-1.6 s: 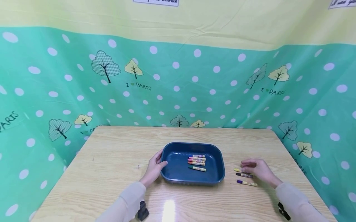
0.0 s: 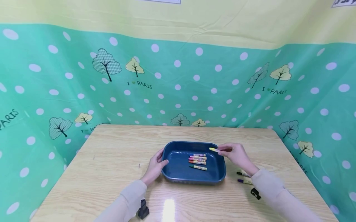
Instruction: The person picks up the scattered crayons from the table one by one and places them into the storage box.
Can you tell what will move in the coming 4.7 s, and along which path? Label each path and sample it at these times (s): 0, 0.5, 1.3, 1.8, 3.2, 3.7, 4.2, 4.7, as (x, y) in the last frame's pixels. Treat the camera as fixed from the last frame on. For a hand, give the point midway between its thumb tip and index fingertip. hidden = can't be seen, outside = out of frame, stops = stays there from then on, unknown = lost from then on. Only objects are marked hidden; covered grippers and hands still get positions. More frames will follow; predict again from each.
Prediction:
yellow crayon: (217, 150) (200, 156) (197, 164) stops
dark brown crayon: (244, 175) (244, 175) (244, 175) (244, 175) (244, 175) (245, 174) (244, 171) (231, 156)
right hand: (217, 151) (199, 157) (196, 161) (196, 157) (242, 168) (242, 174) (242, 172) (229, 157)

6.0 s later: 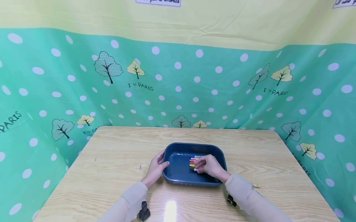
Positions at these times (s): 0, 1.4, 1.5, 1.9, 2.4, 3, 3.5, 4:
purple crayon: (255, 186) (255, 186) (255, 186) (255, 186) (249, 185) (244, 173) (226, 163) (202, 165)
right hand: (194, 170) (223, 161) (229, 162) (241, 175) (245, 186) (242, 174) (224, 163) (199, 166)

